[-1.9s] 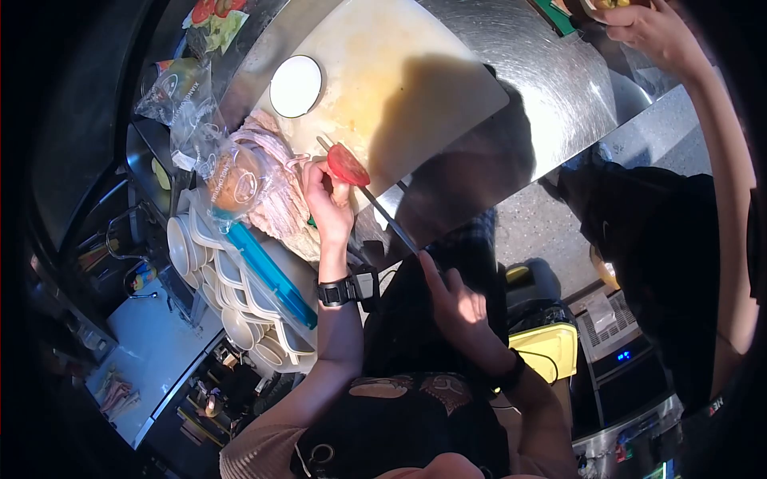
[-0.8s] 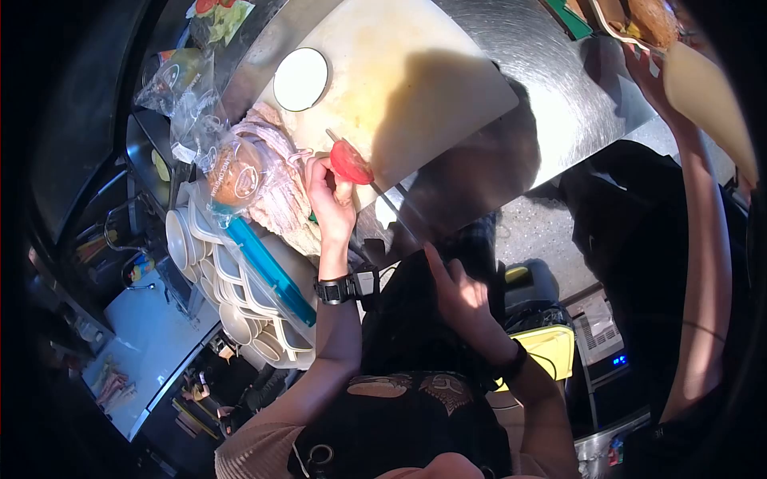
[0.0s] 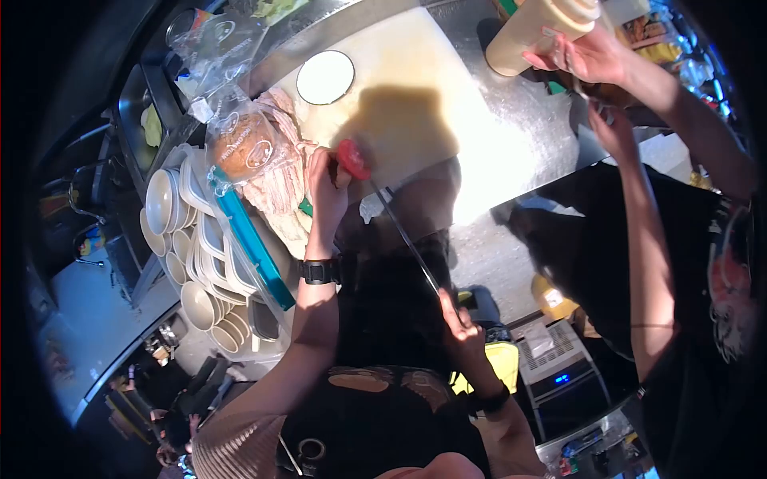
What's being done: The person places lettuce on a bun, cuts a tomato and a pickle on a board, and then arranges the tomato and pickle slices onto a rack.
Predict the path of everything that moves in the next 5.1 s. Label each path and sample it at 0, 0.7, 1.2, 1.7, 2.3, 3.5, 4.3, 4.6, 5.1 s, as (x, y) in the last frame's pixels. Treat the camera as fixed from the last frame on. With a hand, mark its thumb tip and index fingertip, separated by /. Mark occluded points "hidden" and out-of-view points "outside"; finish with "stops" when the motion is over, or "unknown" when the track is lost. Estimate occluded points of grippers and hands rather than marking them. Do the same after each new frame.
long serrated knife: (409, 242) (386, 112) (378, 110) stops
tomato end piece: (351, 159) (340, 165) (336, 164) (332, 164) (310, 158) (318, 164) (309, 159) (323, 161) (324, 161)
round tomato slice: hidden hidden (356, 159) (365, 141) (369, 132) outside (280, 6) stops
left hand: (350, 163)/(343, 159) (350, 165)/(342, 161) (347, 163)/(340, 163) (347, 165)/(335, 164) (313, 156)/(323, 151) (326, 161)/(334, 166) (323, 159)/(327, 156) (330, 161)/(336, 157) (328, 156)/(338, 152)
right hand: (451, 318)/(443, 294) (399, 190)/(401, 156) (360, 174)/(361, 160) (379, 149)/(385, 139) (381, 127)/(384, 127) outside outside outside outside

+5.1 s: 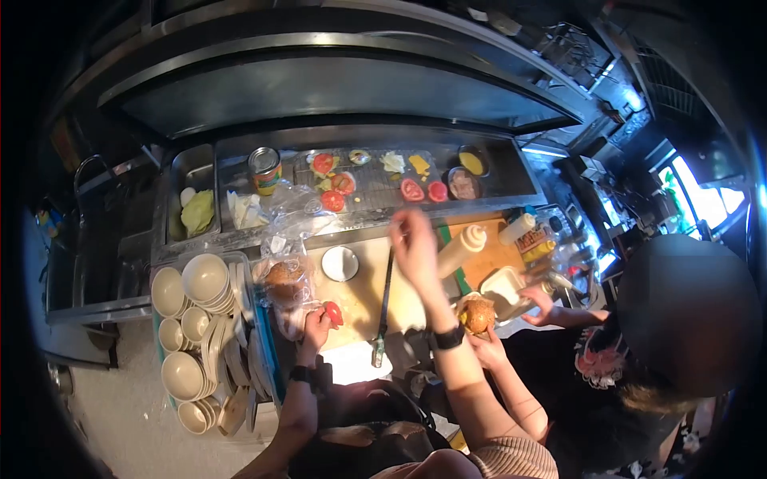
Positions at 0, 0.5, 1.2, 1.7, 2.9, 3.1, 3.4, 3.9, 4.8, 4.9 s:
long serrated knife: (385, 305) (385, 305) (385, 305) (385, 305) (385, 305) (385, 305) (385, 305) (390, 291) (400, 325) (400, 326)
tomato end piece: (332, 314) (334, 311) (337, 298) (327, 305) (320, 300) stops
green pickle chunk: (395, 178) (395, 178) (395, 178) (395, 178) (380, 202) (353, 284) (357, 321) (366, 321) (376, 309) (377, 307)
left hand: (330, 312)/(336, 312) (329, 308)/(335, 308) (333, 296)/(340, 300) (322, 302)/(326, 303) (314, 304)/(318, 308) (318, 305)/(324, 312) (353, 328)/(352, 319) (368, 324)/(362, 316) (377, 315)/(376, 310) (378, 313)/(378, 309)
right hand: (392, 229)/(398, 218) (386, 354)/(385, 346) (381, 334)/(388, 331) (397, 189)/(399, 184) (374, 207)/(374, 212) (354, 287)/(350, 291) (361, 325)/(353, 330) (376, 329)/(388, 323) (406, 373)/(407, 357) (405, 372)/(405, 355)

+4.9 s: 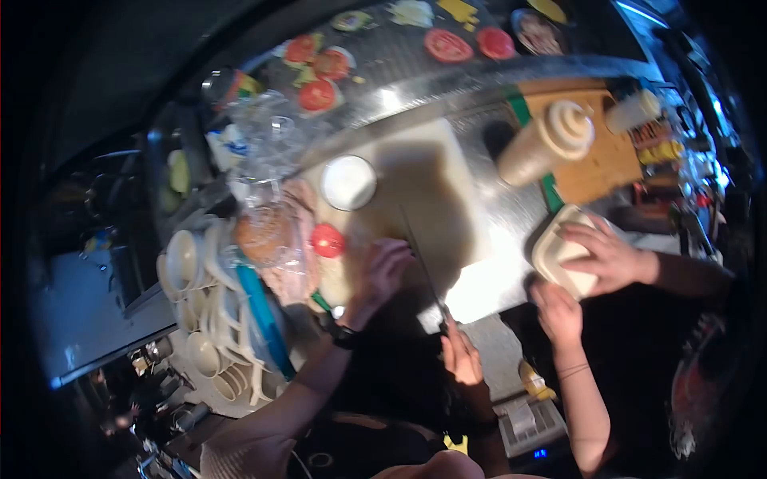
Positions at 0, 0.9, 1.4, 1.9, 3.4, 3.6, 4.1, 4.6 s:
long serrated knife: (433, 287) (442, 292) (441, 295) (440, 294) (442, 288) (439, 281) (439, 293) (442, 302)
right hand: (447, 340)/(450, 317) (460, 356)/(460, 334) (459, 361)/(459, 340) (460, 363)/(457, 341) (464, 366)/(458, 335) (459, 361)/(453, 328) (451, 360)/(450, 331) (456, 372)/(456, 344)

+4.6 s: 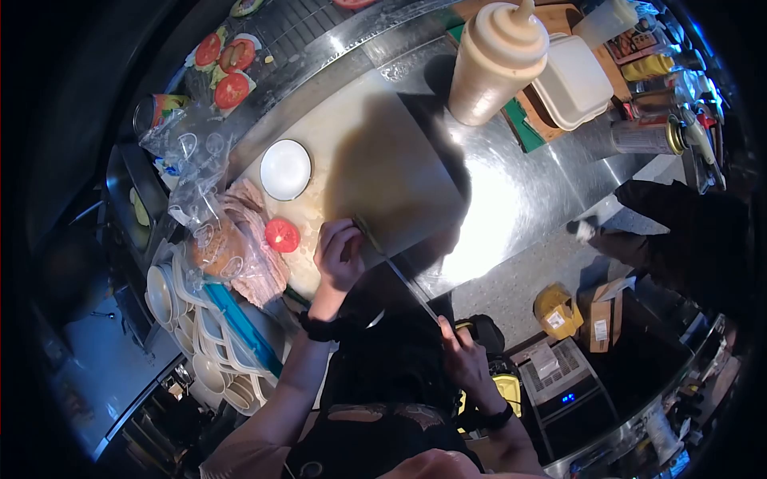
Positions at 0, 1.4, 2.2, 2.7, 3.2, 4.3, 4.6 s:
long serrated knife: (406, 281) (402, 276) (398, 268) (414, 277) (413, 273) (311, 165) (226, 158)
green pickle chunk: (358, 225) (358, 226) (358, 226) (359, 227) hidden (342, 231) (342, 231)
thin pickle slice: hidden (368, 231) (377, 238) (382, 242) (374, 229) (297, 175) (245, 164)
thin pickle slice: hidden hidden hidden hidden (355, 226) (271, 169) (221, 174)
left hand: (357, 233)/(355, 229) (354, 234)/(355, 228) (355, 232)/(357, 227) (355, 231)/(353, 230) (354, 245)/(357, 238) (269, 191)/(274, 181) (226, 192)/(233, 179)
right hand: (448, 346)/(441, 317) (450, 341)/(438, 312) (442, 335)/(430, 305) (455, 333)/(446, 309) (467, 329)/(454, 299) (331, 204)/(333, 186) (232, 185)/(243, 187)

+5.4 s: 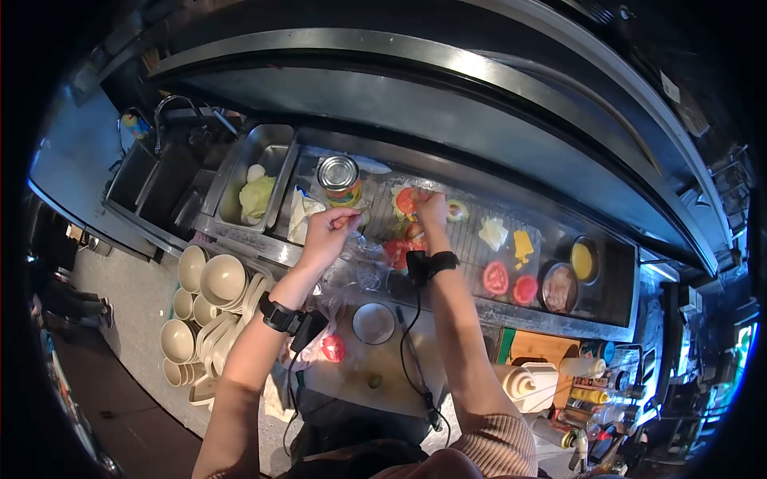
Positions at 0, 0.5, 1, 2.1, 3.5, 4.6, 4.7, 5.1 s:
long serrated knife: (407, 342) (407, 342) (407, 342) (414, 355) (383, 412) stops
thin pickle slice: (363, 216) (379, 212) (405, 192) (408, 200) stops
left hand: (360, 219)/(360, 215) (370, 216)/(372, 208) (327, 269)/(327, 259) (355, 383)/(355, 380) (376, 390)/(379, 388) stops
right hand: (416, 192)/(423, 200) (385, 212)/(381, 210) (412, 194)/(416, 198) (415, 393)/(427, 383) (383, 455)/(393, 436) stops

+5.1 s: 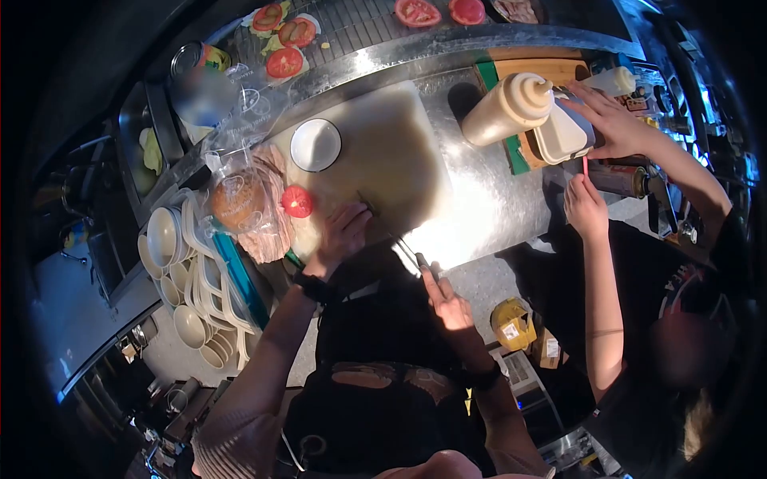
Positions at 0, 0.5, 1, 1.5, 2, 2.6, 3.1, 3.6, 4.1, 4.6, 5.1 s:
long serrated knife: (399, 241) (397, 236) (402, 244) (403, 248) (404, 249) (401, 245) (395, 243) (397, 243) (404, 252) (406, 255) (409, 259)
right hand: (430, 300)/(425, 266) (427, 293)/(423, 261) (437, 296)/(433, 270) (441, 302)/(431, 280) (435, 308)/(430, 278) (433, 303)/(426, 274) (428, 296)/(420, 270) (428, 292)/(419, 263) (442, 306)/(435, 275) (441, 311)/(435, 283) (444, 314)/(439, 289)

